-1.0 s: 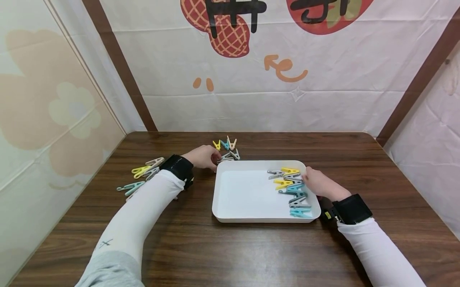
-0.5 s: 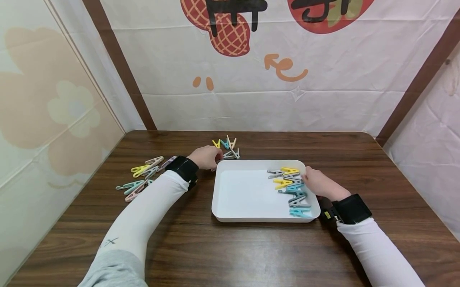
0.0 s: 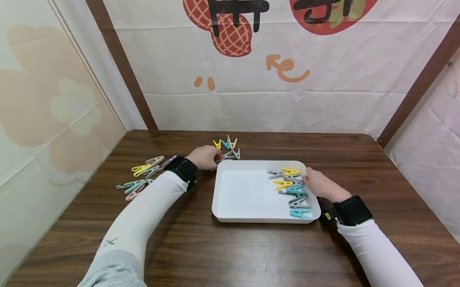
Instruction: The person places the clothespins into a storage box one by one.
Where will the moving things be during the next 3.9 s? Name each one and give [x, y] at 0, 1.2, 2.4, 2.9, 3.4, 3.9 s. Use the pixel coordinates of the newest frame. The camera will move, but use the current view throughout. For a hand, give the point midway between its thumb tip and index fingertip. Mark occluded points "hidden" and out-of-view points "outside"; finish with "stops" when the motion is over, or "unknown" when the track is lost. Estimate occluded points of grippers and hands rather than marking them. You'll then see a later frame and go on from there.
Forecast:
pinkish beige clothespin: [219, 159] [255, 160] hidden hidden [266, 174] [266, 174]
left hand: [210, 162] [240, 161] [254, 173] [252, 173] [236, 147] [214, 140]

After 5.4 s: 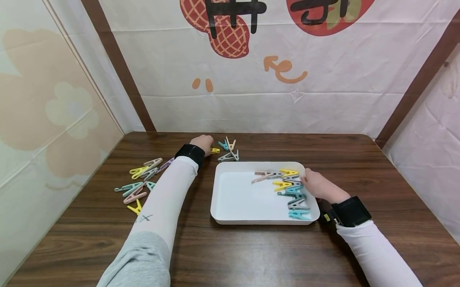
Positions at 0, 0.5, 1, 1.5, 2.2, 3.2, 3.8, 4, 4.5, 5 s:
yellow clothespin: [215, 151] [212, 145] [221, 138] [252, 156] [274, 175] [277, 184] [273, 183] stops
left hand: [201, 149] [199, 147] [209, 140] [238, 159] [261, 175] [265, 182] [263, 178] [260, 172] [228, 141] [212, 141]

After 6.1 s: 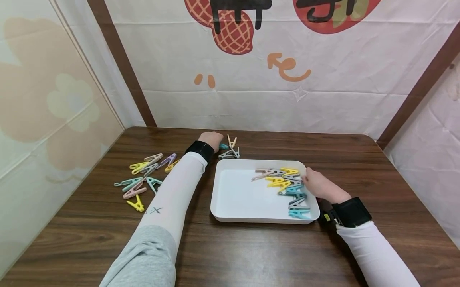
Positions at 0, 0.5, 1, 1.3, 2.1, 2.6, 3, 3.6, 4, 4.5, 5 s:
turquoise clothespin: [224, 147] [221, 145] [225, 133] [235, 134] [261, 171] [265, 181] [265, 183] [267, 182] [266, 182] [263, 183] [263, 183]
left hand: [209, 144] [207, 144] [212, 136] [222, 137] [246, 172] [251, 181] [252, 181] [253, 183] [252, 180] [238, 157] [220, 145]

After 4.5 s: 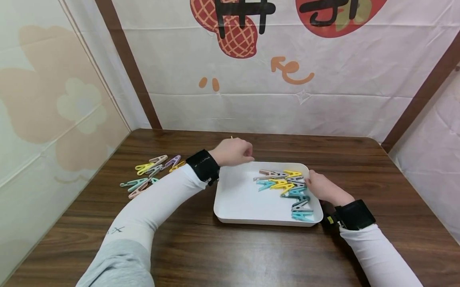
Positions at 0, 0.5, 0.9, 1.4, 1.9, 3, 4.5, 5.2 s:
gray clothespin: [230, 156] [230, 156] [226, 159] hidden hidden [254, 164] [256, 176] [250, 176]
left hand: [242, 159] [223, 147] [225, 155] [224, 157] [223, 155] [245, 165] [245, 172] [230, 144]

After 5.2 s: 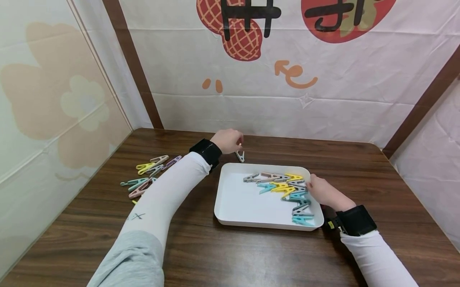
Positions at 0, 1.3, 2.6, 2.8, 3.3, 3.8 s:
cream clothespin: hidden [235, 147] [234, 136] [237, 137] [247, 158] [243, 172]
left hand: [232, 146] [220, 147] [222, 137] [225, 139] [234, 160] [229, 174]

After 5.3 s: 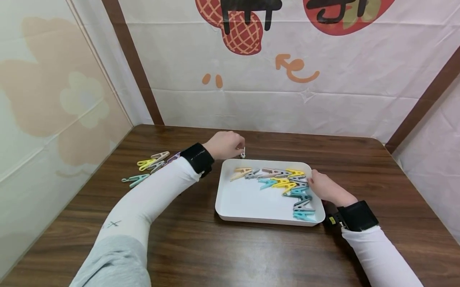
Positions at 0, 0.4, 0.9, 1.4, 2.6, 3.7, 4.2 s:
pale gray-green clothespin: [243, 153] [243, 153] [243, 154] [241, 156] [246, 163] [240, 179] [241, 179]
left hand: [233, 151] [232, 149] [232, 152] [226, 152] [233, 166] [225, 181] [224, 180]

